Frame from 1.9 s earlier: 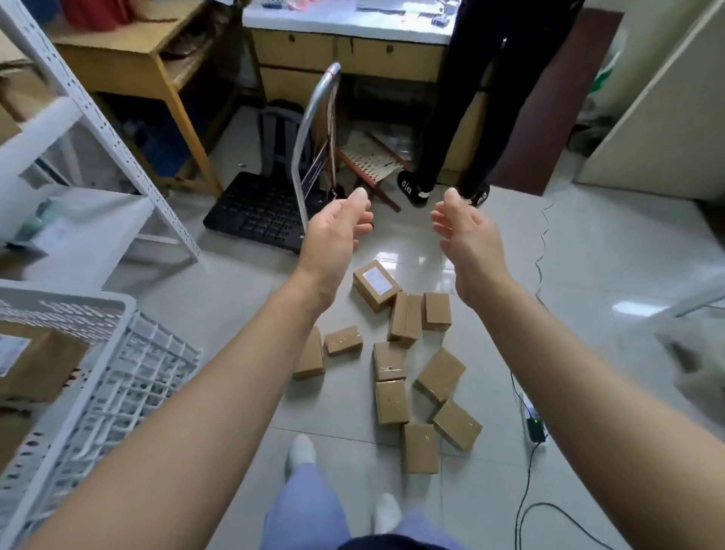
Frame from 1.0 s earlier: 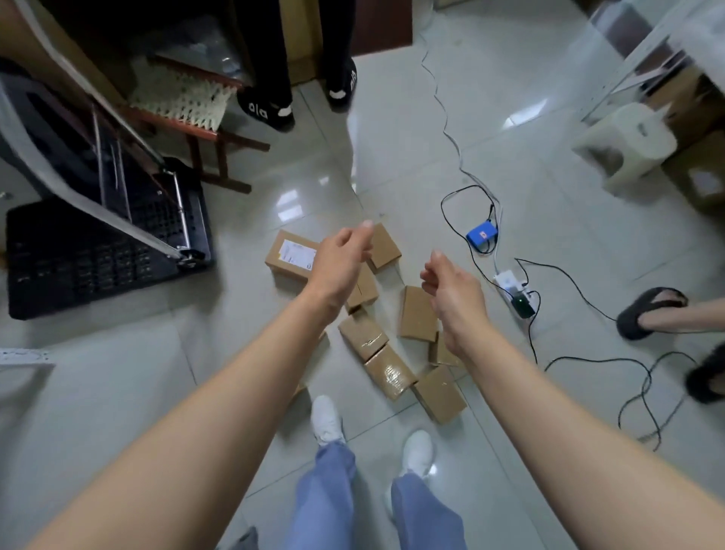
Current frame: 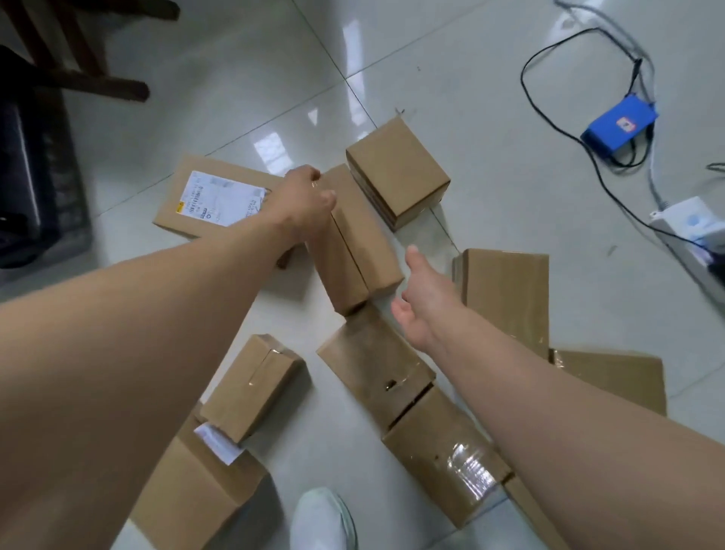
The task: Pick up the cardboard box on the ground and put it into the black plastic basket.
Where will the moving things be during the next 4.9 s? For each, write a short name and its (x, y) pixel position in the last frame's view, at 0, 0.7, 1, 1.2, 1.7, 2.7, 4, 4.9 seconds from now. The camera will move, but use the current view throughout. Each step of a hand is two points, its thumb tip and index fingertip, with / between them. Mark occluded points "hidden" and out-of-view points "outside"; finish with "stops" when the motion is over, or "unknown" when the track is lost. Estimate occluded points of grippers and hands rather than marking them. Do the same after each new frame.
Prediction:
cardboard box marked 2615: (351, 240) (360, 215) hidden hidden hidden hidden hidden hidden
left hand: (329, 187)/(316, 169) (276, 108)/(285, 158) unknown
right hand: (404, 250)/(400, 272) (447, 192)/(422, 211) unknown

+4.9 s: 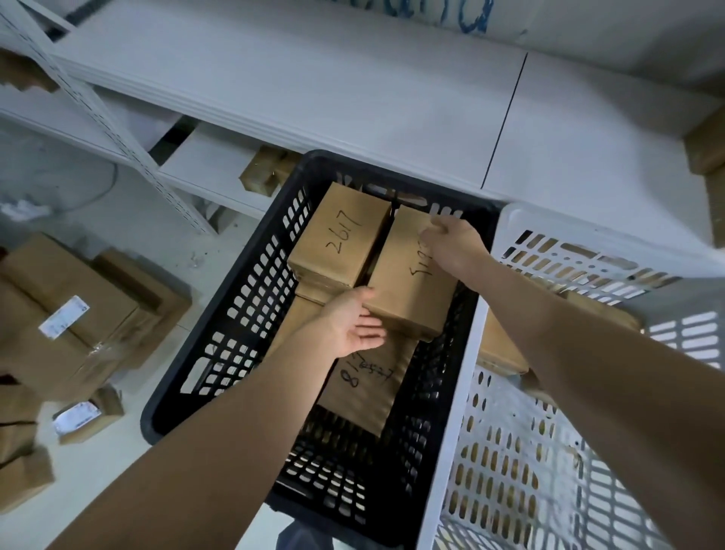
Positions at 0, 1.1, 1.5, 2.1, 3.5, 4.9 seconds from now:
cardboard box marked 2615: (412, 273) (417, 259) stops

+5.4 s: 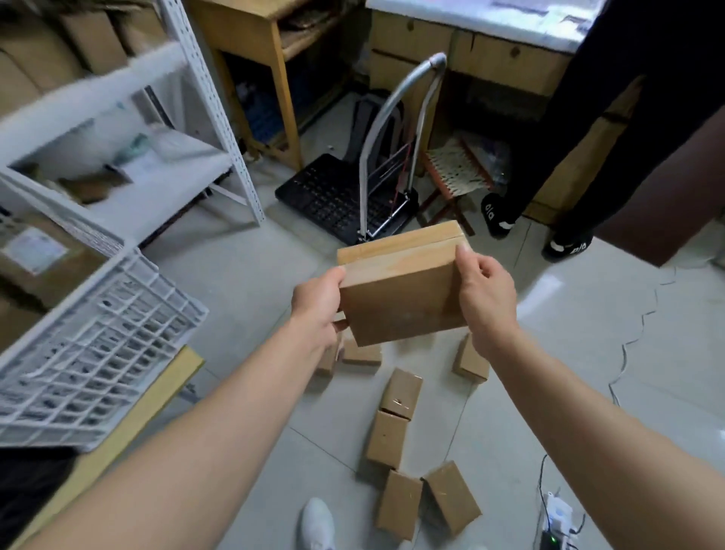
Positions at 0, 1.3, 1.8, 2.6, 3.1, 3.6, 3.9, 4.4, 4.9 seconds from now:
cardboard box marked 2613: (403, 284) outside hidden outside outside outside outside outside outside
left hand: (345, 270)/(348, 277) outside outside outside outside outside outside outside outside
right hand: (462, 241)/(452, 266) outside outside outside outside outside outside outside outside

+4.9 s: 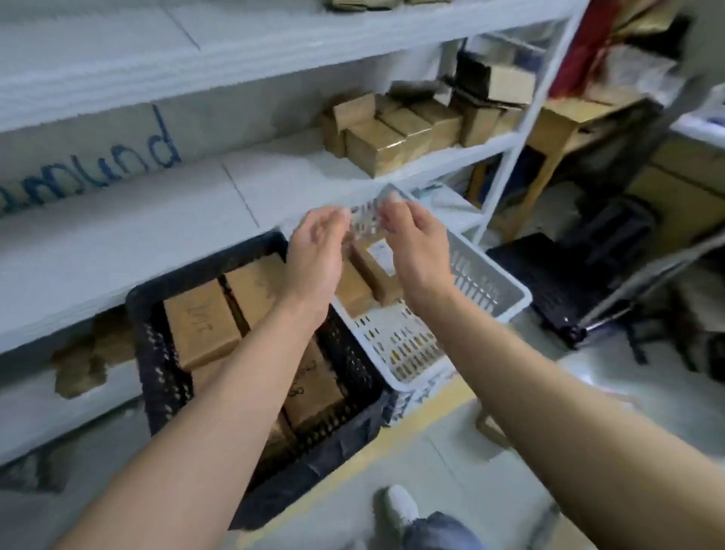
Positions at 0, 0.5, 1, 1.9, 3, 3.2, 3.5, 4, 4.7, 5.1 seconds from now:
cardboard box with large white and yellow shipping label: hidden (624, 433) (624, 433) (624, 433) (630, 425) (615, 427) (609, 427) (608, 408) (657, 304) (709, 301)
left hand: (350, 205)/(356, 211) outside outside outside (646, 426)/(657, 430) (632, 432)/(639, 436) (613, 429)/(623, 436) (609, 399)/(616, 406) (692, 290)/(684, 289) outside
right hand: (389, 194)/(372, 212) outside outside outside (667, 399)/(664, 396) (640, 402)/(639, 396) (621, 404)/(625, 404) (641, 381)/(651, 386) outside outside

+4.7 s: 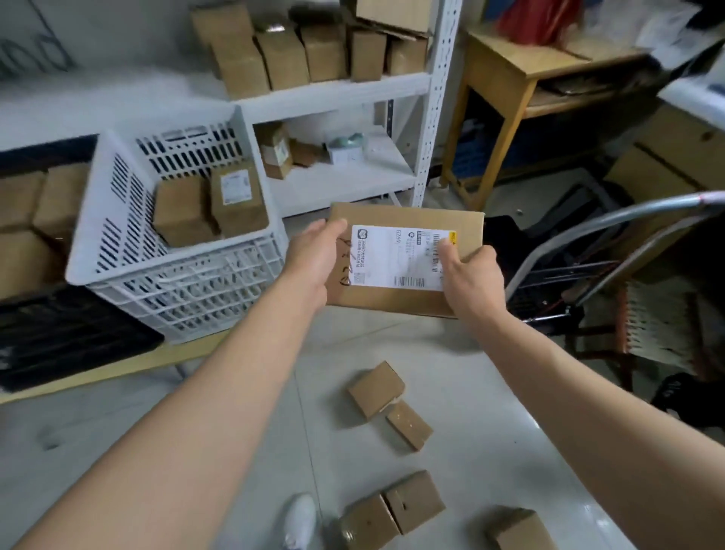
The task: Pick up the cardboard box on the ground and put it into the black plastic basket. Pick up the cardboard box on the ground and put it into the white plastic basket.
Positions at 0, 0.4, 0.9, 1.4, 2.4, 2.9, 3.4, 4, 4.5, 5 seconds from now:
cardboard box with large white and yellow shipping label: (402, 259) (199, 191) outside outside (71, 255) (82, 265) (63, 258) stops
left hand: (345, 222)/(350, 222) (13, 154)/(31, 142) outside outside outside outside outside outside outside (22, 299)/(95, 333)
right hand: (446, 236)/(462, 252) (222, 137)/(261, 159) outside outside outside/(22, 206) (23, 219)/(30, 211) outside/(2, 202) outside outside (32, 410)/(95, 407)

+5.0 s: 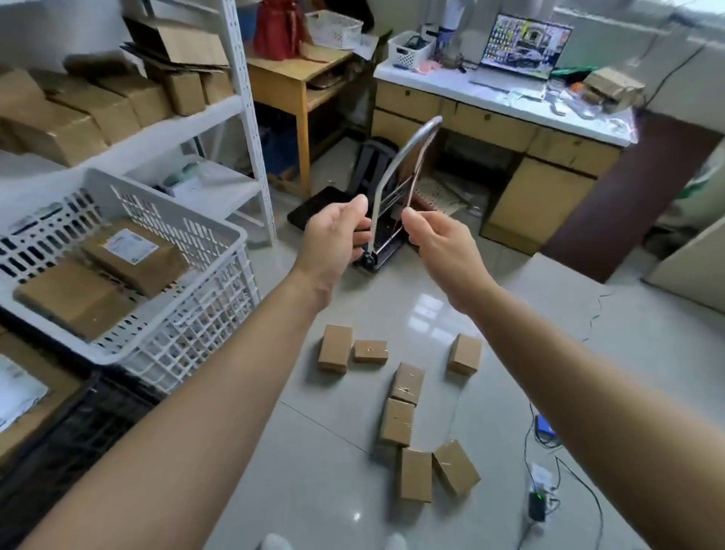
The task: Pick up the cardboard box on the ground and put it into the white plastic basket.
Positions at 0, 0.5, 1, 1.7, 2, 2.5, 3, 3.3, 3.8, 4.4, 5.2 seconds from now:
plain cardboard box with small barcode label: (335, 347) (335, 347) (335, 347) (335, 347) (335, 347) (336, 351) (336, 324) (336, 268) (329, 166) (177, 142) (111, 235)
left hand: (360, 196)/(369, 211) (366, 208)/(375, 221) (309, 199)/(317, 211) (321, 247)/(329, 254) (324, 302)/(330, 307) (323, 347)/(326, 353) (317, 316)/(322, 324) (313, 253)/(317, 266) (282, 130)/(280, 156) (76, 118)/(113, 145) (46, 261)/(42, 251)
right hand: (406, 207)/(398, 222) (414, 205)/(406, 218) (336, 190)/(335, 208) (335, 228)/(339, 239) (334, 277)/(340, 279) (330, 324)/(338, 321) (337, 295)/(345, 301) (345, 235)/(354, 244) (360, 108)/(359, 129) (225, 57)/(232, 101) (117, 154)/(141, 191)

